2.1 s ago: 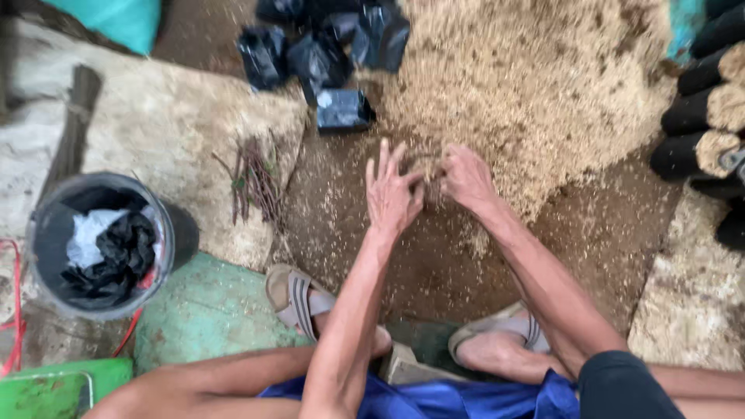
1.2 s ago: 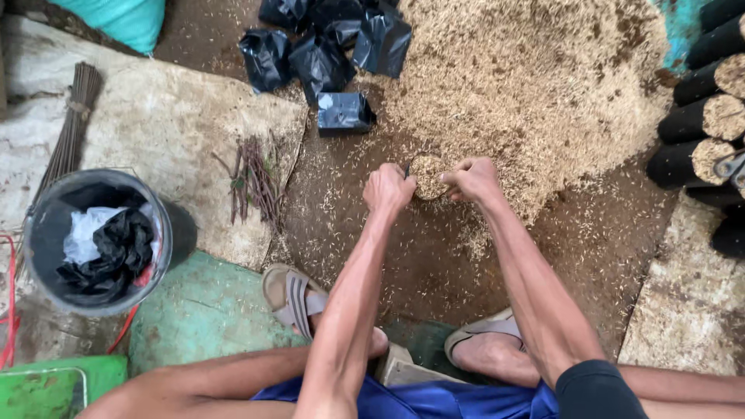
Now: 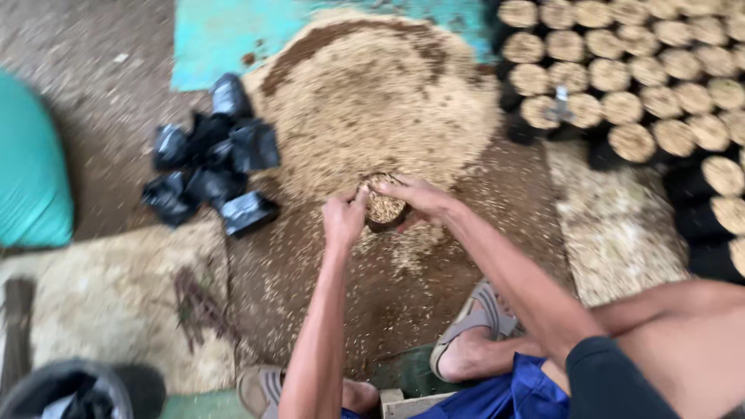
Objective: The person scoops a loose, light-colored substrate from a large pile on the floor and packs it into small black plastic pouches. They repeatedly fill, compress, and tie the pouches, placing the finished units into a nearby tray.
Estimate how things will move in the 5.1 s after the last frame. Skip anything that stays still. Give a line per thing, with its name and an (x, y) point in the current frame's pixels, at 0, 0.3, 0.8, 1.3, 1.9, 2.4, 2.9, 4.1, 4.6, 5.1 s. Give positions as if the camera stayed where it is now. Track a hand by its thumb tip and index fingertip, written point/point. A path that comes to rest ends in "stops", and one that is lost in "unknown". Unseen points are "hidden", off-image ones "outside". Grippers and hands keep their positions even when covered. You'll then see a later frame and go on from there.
black plastic pouch filled with husks: (384, 203) (500, 140) (577, 168) (575, 170) (574, 164) stops
left hand: (366, 190)/(360, 193) (463, 135)/(465, 138) (568, 161)/(546, 154) (565, 159)/(543, 164) (556, 156)/(529, 157) (435, 134)/(422, 137) (370, 259)/(368, 231) (233, 255)/(222, 237) (168, 224)/(149, 210) (218, 211)/(202, 200)
right hand: (382, 186)/(386, 177) (508, 124)/(500, 128) (590, 167)/(588, 184) (586, 171)/(576, 183) (588, 176)/(583, 192) (500, 117)/(482, 99) (463, 63)/(469, 75) (392, 217)/(374, 230) (292, 211)/(277, 199) (302, 222)/(296, 210)

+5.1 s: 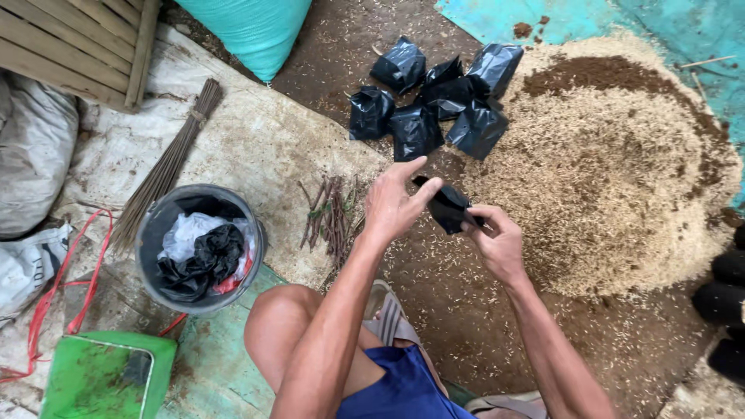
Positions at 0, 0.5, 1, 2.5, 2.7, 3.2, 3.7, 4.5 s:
black plastic pouch: (448, 206) (473, 225) (441, 227) (490, 221) (478, 218) (484, 222) (484, 223) (483, 228)
left hand: (435, 183)/(424, 158) (455, 217)/(462, 202) (424, 215)/(420, 212) (472, 220)/(464, 227) (470, 219)/(463, 226) (460, 225)/(459, 217) stops
right hand: (466, 226)/(469, 212) (487, 232)/(494, 203) (450, 257)/(443, 245) (557, 212)/(544, 206) (527, 217)/(516, 212) (535, 223)/(563, 203) (556, 222)/(572, 211) (495, 251)/(499, 245)

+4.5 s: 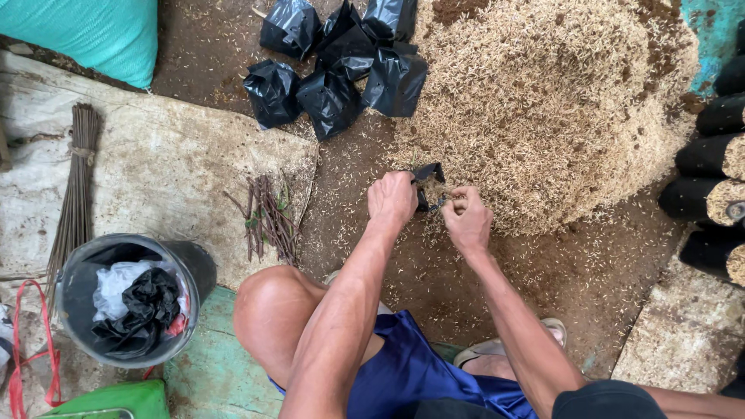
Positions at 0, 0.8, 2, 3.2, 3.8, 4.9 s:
black plastic pouch: (428, 189) (420, 200) (418, 186) (426, 190) (424, 181) (450, 197)
left hand: (405, 186)/(410, 180) (406, 186)/(403, 191) (401, 182)/(400, 188) (400, 185)/(402, 186) (402, 168)/(404, 164) (441, 177)/(448, 173)
right hand: (453, 202)/(456, 194) (407, 146)/(413, 111) (442, 194)/(433, 183) (452, 198)/(454, 168) (406, 256)/(397, 233) (540, 171)/(529, 167)

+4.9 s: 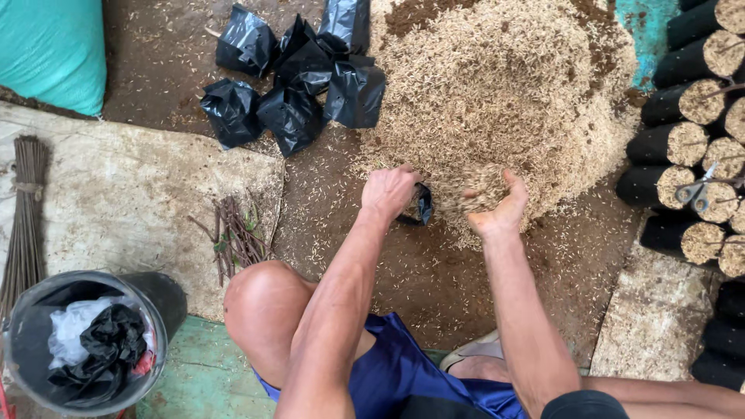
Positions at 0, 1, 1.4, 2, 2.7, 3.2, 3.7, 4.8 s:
black plastic pouch: (416, 205) (403, 202) (409, 195) (408, 192) (395, 198) (373, 207) stops
left hand: (410, 185)/(417, 180) (391, 192)/(387, 189) (393, 186)/(387, 189) (391, 185)/(386, 190) (402, 191)/(398, 191) (377, 207)/(377, 210) (366, 243)/(368, 238) (364, 202)/(366, 202)
right hand: (503, 172)/(492, 169) (432, 199)/(449, 183) (440, 186)/(446, 175) (450, 175)/(449, 165) (442, 141)/(442, 134) (376, 120)/(368, 112) (355, 160)/(344, 154) (467, 135)/(480, 114)

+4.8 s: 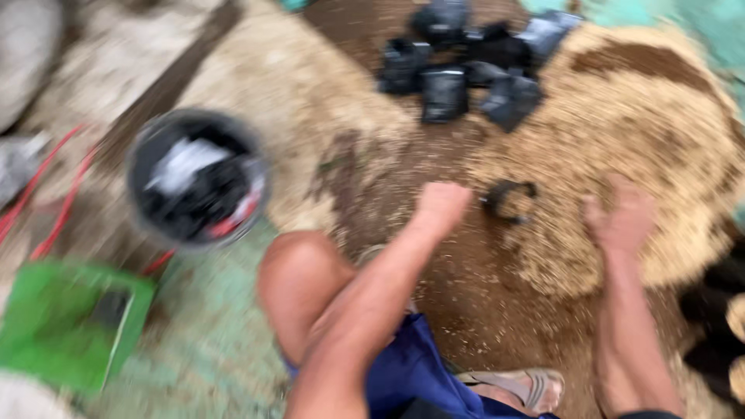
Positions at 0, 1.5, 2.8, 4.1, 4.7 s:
black plastic pouch: (510, 201) (530, 211) (508, 213) stops
thin brown stem cutting: hidden hidden hidden (357, 189) (418, 181)
left hand: (461, 202)/(460, 203) (482, 199)/(489, 188) (480, 203)/(475, 206) (345, 206)/(338, 156) (346, 198)/(335, 146)
right hand: (582, 190)/(604, 178) (540, 223)/(564, 210) (500, 222)/(504, 220) (362, 195)/(364, 192) (414, 178)/(416, 179)

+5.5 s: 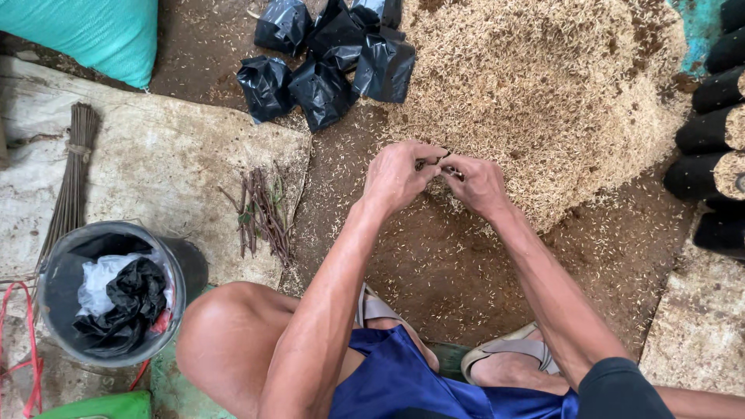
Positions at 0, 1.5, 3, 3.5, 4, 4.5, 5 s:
left hand: (434, 170)/(443, 153) (445, 174)/(451, 166) stops
right hand: (443, 170)/(436, 164) (487, 139)/(494, 131) (474, 152)/(490, 125) (490, 148)/(491, 133) (536, 120)/(509, 114) (491, 129)/(473, 128) (438, 184)/(434, 155)

